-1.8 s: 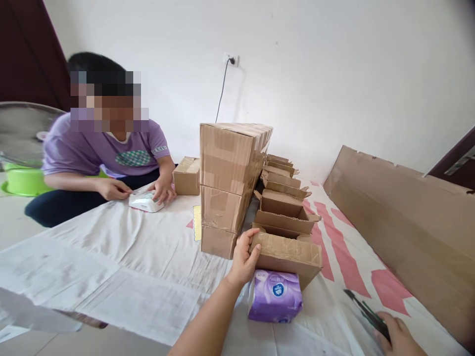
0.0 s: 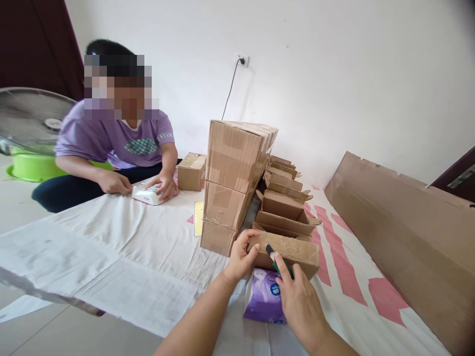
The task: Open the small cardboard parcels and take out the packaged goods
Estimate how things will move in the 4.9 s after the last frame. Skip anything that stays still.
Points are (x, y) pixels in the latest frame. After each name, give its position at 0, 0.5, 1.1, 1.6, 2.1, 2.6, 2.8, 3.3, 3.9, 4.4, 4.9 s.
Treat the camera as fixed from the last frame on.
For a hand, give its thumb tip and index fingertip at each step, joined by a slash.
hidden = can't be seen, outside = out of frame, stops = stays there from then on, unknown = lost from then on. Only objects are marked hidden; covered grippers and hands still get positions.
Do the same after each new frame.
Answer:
green utility knife: (279, 263) (289, 261) (282, 266) (288, 248) (269, 246) (284, 232) (320, 233) (430, 351) outside (341, 252) (311, 261)
small cardboard box with notched flaps: (288, 254) (284, 254) (289, 256) (279, 255) (279, 261) (280, 259) (285, 261) (280, 253) (286, 253) (290, 259) (289, 260)
left hand: (258, 243)/(260, 235) (261, 247)/(262, 237) (261, 246)/(261, 237) (262, 248)/(263, 238) (263, 249)/(263, 238) (262, 248)/(263, 238) (262, 247)/(262, 237) (266, 247)/(256, 224) (248, 248)/(256, 234) (265, 255)/(265, 259) (267, 252)/(270, 239)
right hand: (280, 277)/(275, 255) (293, 273)/(286, 250) (288, 277)/(279, 256) (288, 253)/(281, 238) (275, 243)/(270, 241) (283, 230)/(285, 226) (309, 233)/(313, 233) (419, 348)/(424, 349) outside (338, 251)/(334, 246) (312, 264)/(304, 256)

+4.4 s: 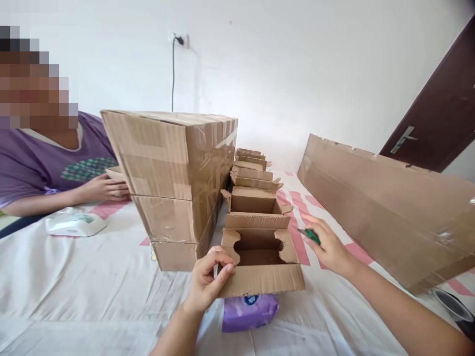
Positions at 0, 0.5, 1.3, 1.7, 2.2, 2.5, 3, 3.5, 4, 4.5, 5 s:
green utility knife: (311, 235) (285, 252) (268, 240) (266, 239) (267, 238) (266, 239) (264, 237) (262, 237) (260, 227) (245, 236) (267, 244)
small cardboard box with notched flaps: (260, 259) (263, 258) (264, 259) (264, 260) (265, 260) (266, 260) (265, 260) (265, 260) (266, 262) (266, 267) (263, 264)
left hand: (231, 264)/(232, 268) (236, 258)/(238, 242) (236, 258)/(240, 250) (235, 259)/(240, 251) (236, 259)/(240, 251) stops
right hand: (308, 236)/(304, 231) (287, 255)/(278, 249) (270, 245)/(259, 234) (267, 241)/(258, 232) (268, 242)/(258, 233) (266, 242)/(258, 233) (263, 240)/(256, 232) (260, 241)/(253, 232) (255, 238)/(255, 228) (250, 241)/(250, 240) (264, 249)/(267, 253)

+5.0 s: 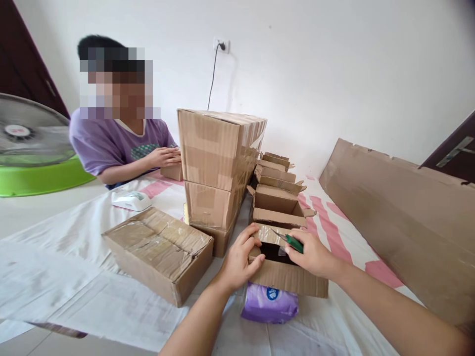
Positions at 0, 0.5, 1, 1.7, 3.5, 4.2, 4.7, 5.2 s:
green utility knife: (292, 242) (429, 350) (403, 337) (368, 320) (385, 332) stops
small cardboard box with notched flaps: (284, 262) (288, 260) (291, 258) (281, 217) stops
purple tissue pack: (269, 303) (269, 303) (269, 303) (269, 303) (268, 251) (269, 244) stops
wide taped cardboard parcel: (160, 252) (160, 252) (160, 252) (160, 252) (160, 252) (160, 252) (212, 279) (253, 300)
left hand: (264, 255)/(263, 249) (264, 254)/(265, 247) (266, 250)/(265, 222) (239, 253)/(236, 242) (254, 273)/(248, 258) (265, 290)/(268, 276) unknown
right hand: (288, 247)/(291, 251) (419, 352)/outside unknown

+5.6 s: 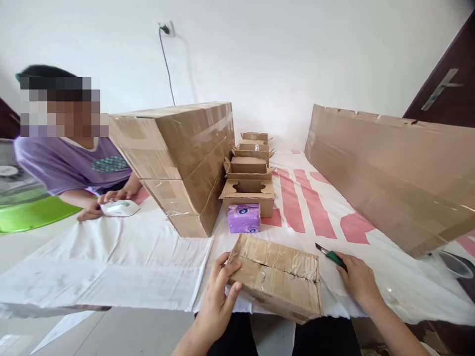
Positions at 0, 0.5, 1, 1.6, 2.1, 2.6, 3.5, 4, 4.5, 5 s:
green utility knife: (337, 260) (278, 246) (262, 254) (275, 259) (268, 251) (341, 242) (331, 250) (325, 254) stops
wide taped cardboard parcel: (275, 277) (280, 272) (281, 272) (280, 271) (278, 271) (277, 269) (279, 272) (280, 273) (270, 269) (270, 268)
left hand: (237, 281)/(239, 265) (245, 283)/(244, 266) (246, 283)/(244, 266) (244, 283)/(243, 267) (242, 283)/(242, 267) (243, 283)/(242, 268) (242, 287)/(234, 266) (243, 288)/(235, 267) (239, 282)/(232, 265) (239, 283)/(233, 264)
right hand: (341, 263)/(336, 253) (293, 247)/(278, 237) (272, 255)/(259, 248) (280, 258)/(267, 261) (277, 252)/(263, 249) (346, 235)/(339, 229) (258, 252)/(257, 256) (256, 262)/(258, 271) (337, 241)/(344, 245) (398, 297)/(403, 297)

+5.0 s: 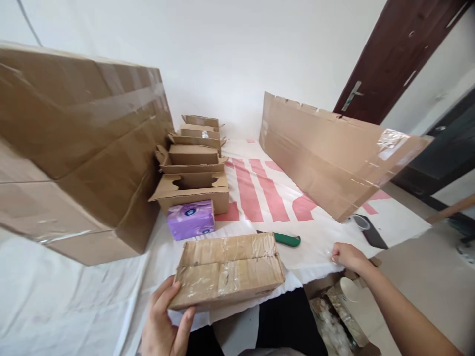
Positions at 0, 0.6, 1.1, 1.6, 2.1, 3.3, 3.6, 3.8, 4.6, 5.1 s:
wide taped cardboard parcel: (228, 270) (234, 272) (224, 289) (224, 276) (228, 281) (230, 274) (230, 273) (230, 274) (230, 264) (230, 264)
red snack packet: hidden hidden (214, 286) (214, 286) (214, 286) (214, 286) (214, 286) (214, 286) (230, 198) (216, 169)
left hand: (187, 305)/(176, 285) (190, 303)/(188, 280) (154, 337)/(184, 291) (187, 313)/(197, 297) (184, 291)/(197, 280) (201, 299)/(203, 272) (202, 296)/(207, 265) (202, 290)/(204, 266) (189, 181)/(197, 188) (192, 157)/(193, 154)
right hand: (332, 257)/(335, 256) (262, 290)/(257, 254) (256, 353)/(265, 336) (242, 330)/(236, 269) (245, 278)/(241, 232) (262, 247)/(271, 255) (279, 244)/(289, 247) (280, 253)/(278, 253) (285, 220)/(277, 214) (233, 183)/(235, 162)

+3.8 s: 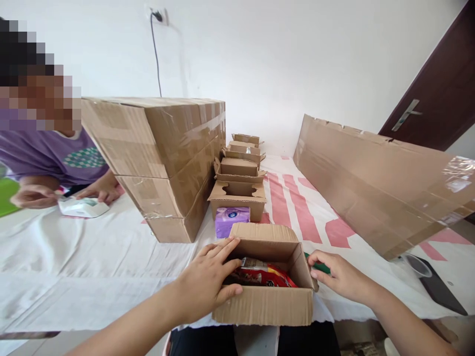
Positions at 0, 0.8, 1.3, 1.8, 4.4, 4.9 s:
wide taped cardboard parcel: (266, 276) (268, 266) (268, 266) (268, 266) (234, 223) (235, 224)
red snack packet: (264, 275) (294, 204) (270, 181) (269, 185) hidden (262, 296)
left hand: (241, 284)/(242, 263) (249, 188)/(253, 194) (247, 170)/(247, 167) (261, 189)/(253, 188) (227, 250)/(229, 249) (215, 259)/(232, 250)
right hand: (313, 272)/(311, 271) (323, 237)/(313, 230) (276, 194)/(278, 176) (278, 185)/(276, 184) unknown

